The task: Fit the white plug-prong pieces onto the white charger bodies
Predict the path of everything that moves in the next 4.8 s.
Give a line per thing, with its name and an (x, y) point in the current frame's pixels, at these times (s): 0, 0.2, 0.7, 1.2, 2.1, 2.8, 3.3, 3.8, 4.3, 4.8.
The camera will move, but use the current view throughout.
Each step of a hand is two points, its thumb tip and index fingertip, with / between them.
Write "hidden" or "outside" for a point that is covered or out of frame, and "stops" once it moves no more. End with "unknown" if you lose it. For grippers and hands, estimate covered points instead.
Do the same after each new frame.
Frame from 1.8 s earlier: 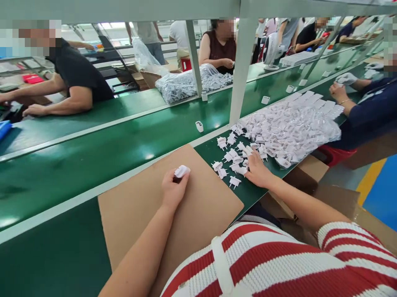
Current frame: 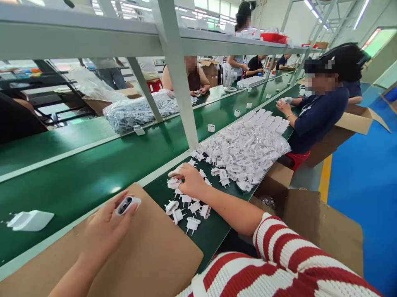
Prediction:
white charger body: (127, 205) (124, 237) (136, 235) (132, 239) (115, 256) outside outside outside outside (84, 223)
white plug-prong piece: (174, 181) (149, 197) outside outside outside outside outside outside outside (78, 216)
left hand: (136, 202)/(131, 191) (141, 234)/(142, 222) (160, 226)/(159, 220) (161, 225)/(160, 219) (160, 226)/(161, 219) (128, 246)/(144, 224) (109, 246)/(142, 244) (107, 250)/(145, 233) (122, 239)/(148, 234) (119, 202)/(112, 201)
right hand: (175, 185)/(169, 177) (164, 191)/(169, 183) (157, 207)/(160, 197) (158, 215)/(151, 209) (159, 216)/(151, 221) (151, 233)/(135, 231) (148, 255)/(122, 257) (152, 244)/(128, 244) (151, 243)/(134, 242) (194, 186)/(178, 190)

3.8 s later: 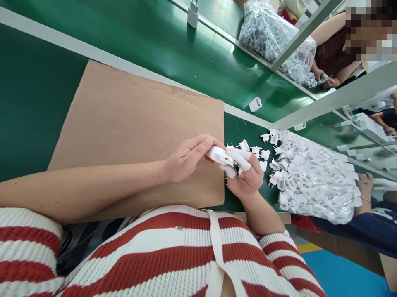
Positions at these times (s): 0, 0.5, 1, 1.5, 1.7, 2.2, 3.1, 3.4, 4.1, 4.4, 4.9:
white charger body: (216, 154) (214, 154) (216, 100) (140, 51) (68, 6) stops
white charger body: (255, 105) (255, 105) (255, 105) (255, 105) (241, 91) (227, 135) (214, 146) (213, 146) (213, 146) (216, 148) (217, 148)
white plug-prong piece: (225, 158) (218, 155) (221, 90) (137, 39) outside stops
white plug-prong piece: hidden hidden (251, 148) (287, 140) (286, 141) (277, 146) (213, 144) (213, 144) (215, 146) (218, 147) (220, 146)
left hand: (215, 139)/(224, 152) (215, 139)/(216, 152) (209, 103)/(203, 95) (217, 76)/(206, 38) (222, 95)/(228, 83) (218, 138)/(213, 132) (219, 152)/(216, 147) (218, 152)/(215, 148) (219, 151)/(216, 145) (216, 150)/(220, 145) (216, 150)/(221, 141)
right hand: (223, 165)/(230, 153) (217, 161)/(218, 150) (249, 154)/(236, 141) (254, 134)/(256, 130) (253, 138)/(250, 132) (249, 139)/(252, 138) (223, 147)/(217, 139) (224, 146)/(216, 142) (223, 146)/(216, 136) (221, 153)/(218, 144) (224, 152)/(224, 139)

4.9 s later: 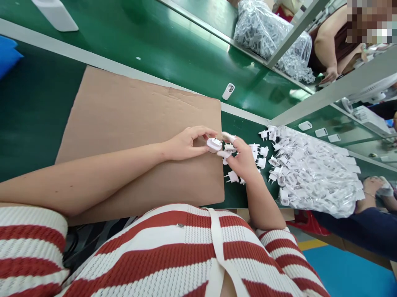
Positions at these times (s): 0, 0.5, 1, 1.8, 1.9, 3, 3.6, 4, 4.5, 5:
white charger body: (213, 145) (202, 76) (49, 12) stops
white charger body: (228, 91) (228, 91) (217, 80) (216, 148) (215, 148) (210, 148) (211, 149) (212, 149) (214, 149) (219, 152)
white plug-prong piece: (215, 143) (200, 68) outside stops
white plug-prong piece: hidden (238, 153) (279, 145) (226, 144) (223, 142) (207, 145) (209, 150) (211, 153) (216, 149) (223, 149)
left hand: (213, 148)/(218, 139) (197, 81)/(192, 73) (210, 86)/(202, 79) (218, 153)/(216, 147) (218, 154)/(217, 145) (218, 154)/(213, 150) (217, 152)/(211, 150) (218, 150)/(211, 146) (215, 152)/(219, 144) (216, 143)/(219, 142)
right hand: (223, 149)/(222, 137) (239, 155)/(228, 150) (243, 140)/(245, 134) (228, 146)/(228, 143) (229, 146)/(230, 137) (220, 148)/(215, 145) (222, 149)/(215, 144) (220, 143)/(216, 136) (220, 151)/(216, 140) (222, 152)/(215, 141)

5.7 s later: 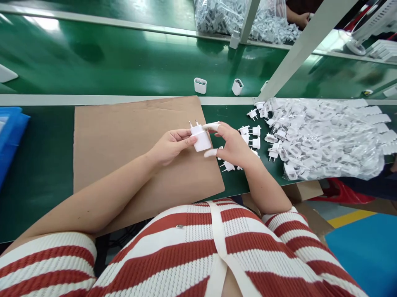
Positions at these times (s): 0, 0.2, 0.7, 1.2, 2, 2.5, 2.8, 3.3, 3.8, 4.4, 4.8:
white charger body: (202, 141) (198, 141) (189, 142) (150, 86) outside stops
white charger body: (200, 85) (200, 85) (200, 85) (200, 85) (149, 80) (191, 136) (196, 140) (196, 142) (193, 139) (128, 71) (106, 70)
white plug-prong piece: (197, 130) (192, 129) (184, 128) (144, 77) outside stops
white plug-prong piece: hidden hidden hidden (222, 153) (211, 128) (205, 132) (200, 138) (197, 139) (197, 137) (119, 62) (94, 58)
white plug-prong piece: hidden hidden hidden hidden hidden hidden hidden hidden hidden (232, 155) (216, 129)
left hand: (199, 138)/(204, 134) (197, 138)/(205, 136) (197, 141)/(205, 136) (167, 86)/(151, 81) (176, 89)/(168, 81) (204, 143)/(204, 137) (206, 146)/(206, 144) (206, 146)/(204, 145) (206, 145)/(204, 143) (163, 81)/(155, 76) (129, 71)/(114, 67)
right hand: (204, 153)/(201, 128) (198, 153)/(198, 128) (196, 154)/(198, 131) (233, 155)/(219, 149) (213, 129)/(214, 119) (207, 139)/(210, 126) (204, 137)/(203, 133) (203, 137)/(199, 135) (208, 139)/(205, 127) (236, 162)/(223, 153) (214, 133)/(211, 123)

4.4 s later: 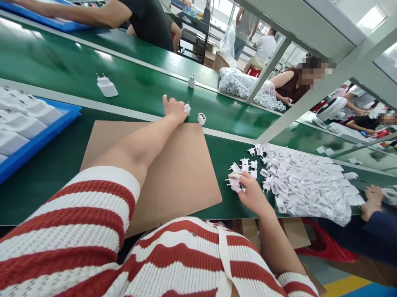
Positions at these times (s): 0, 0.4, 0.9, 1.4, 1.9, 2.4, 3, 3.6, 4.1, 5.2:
white charger body: hidden hidden hidden (203, 153) (215, 166) (211, 164) (210, 164) (210, 165) (209, 163) (186, 108)
white charger body: (202, 119) (202, 119) (195, 113) (213, 151) (196, 150) stops
white plug-prong piece: (234, 179) (235, 152) (252, 151) (242, 152) (219, 154) (205, 152) (206, 155) (208, 159) (209, 158) (187, 103)
brown cardboard sheet: (152, 172) (152, 172) (149, 172) (147, 170) (139, 167) stops
left hand: (190, 115)/(185, 111) (171, 104)/(161, 99) (198, 116)/(189, 117) (209, 156)/(208, 154) (215, 172)/(215, 169) (215, 172)/(213, 171) (215, 172)/(213, 172) (212, 161)/(212, 168) (214, 162)/(214, 167) (190, 114)/(184, 104)
right hand: (237, 186)/(227, 176) (226, 158)/(224, 150) (234, 157)/(228, 153) (228, 158)/(228, 154) (224, 165)/(220, 159) (221, 167)/(214, 161) (224, 166)/(214, 165) (222, 167)/(216, 161) (219, 168)/(220, 157) (231, 162)/(233, 158)

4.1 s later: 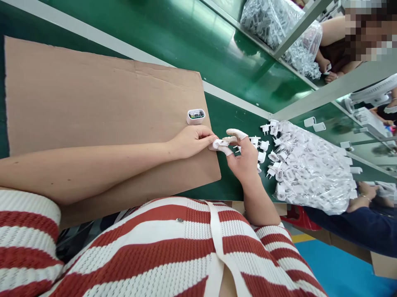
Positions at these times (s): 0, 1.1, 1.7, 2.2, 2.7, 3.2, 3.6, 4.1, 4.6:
white charger body: (215, 145) (186, 39) outside stops
white charger body: (196, 116) (196, 116) (218, 138) (218, 140) (215, 140) (217, 140) (217, 142) (221, 133) (186, 49)
white plug-prong piece: (218, 144) (188, 27) outside stops
white plug-prong piece: hidden (246, 140) (239, 135) (223, 139) (217, 136) (221, 138) (222, 140) (225, 126) (187, 39)
left hand: (218, 137)/(217, 143) (192, 57)/(183, 35) (220, 143)/(217, 139) (222, 147)/(221, 141) (222, 146)/(219, 144) (222, 146)/(220, 143) (219, 139)/(222, 145) (218, 134)/(217, 127) (187, 56)/(180, 40)
right hand: (222, 145)/(227, 131) (239, 140)/(241, 134) (235, 134)/(235, 130) (228, 141)/(230, 133) (226, 139)/(222, 133) (227, 139)/(221, 134) (226, 142)/(222, 133) (243, 137)/(245, 124) (250, 144)/(247, 130)

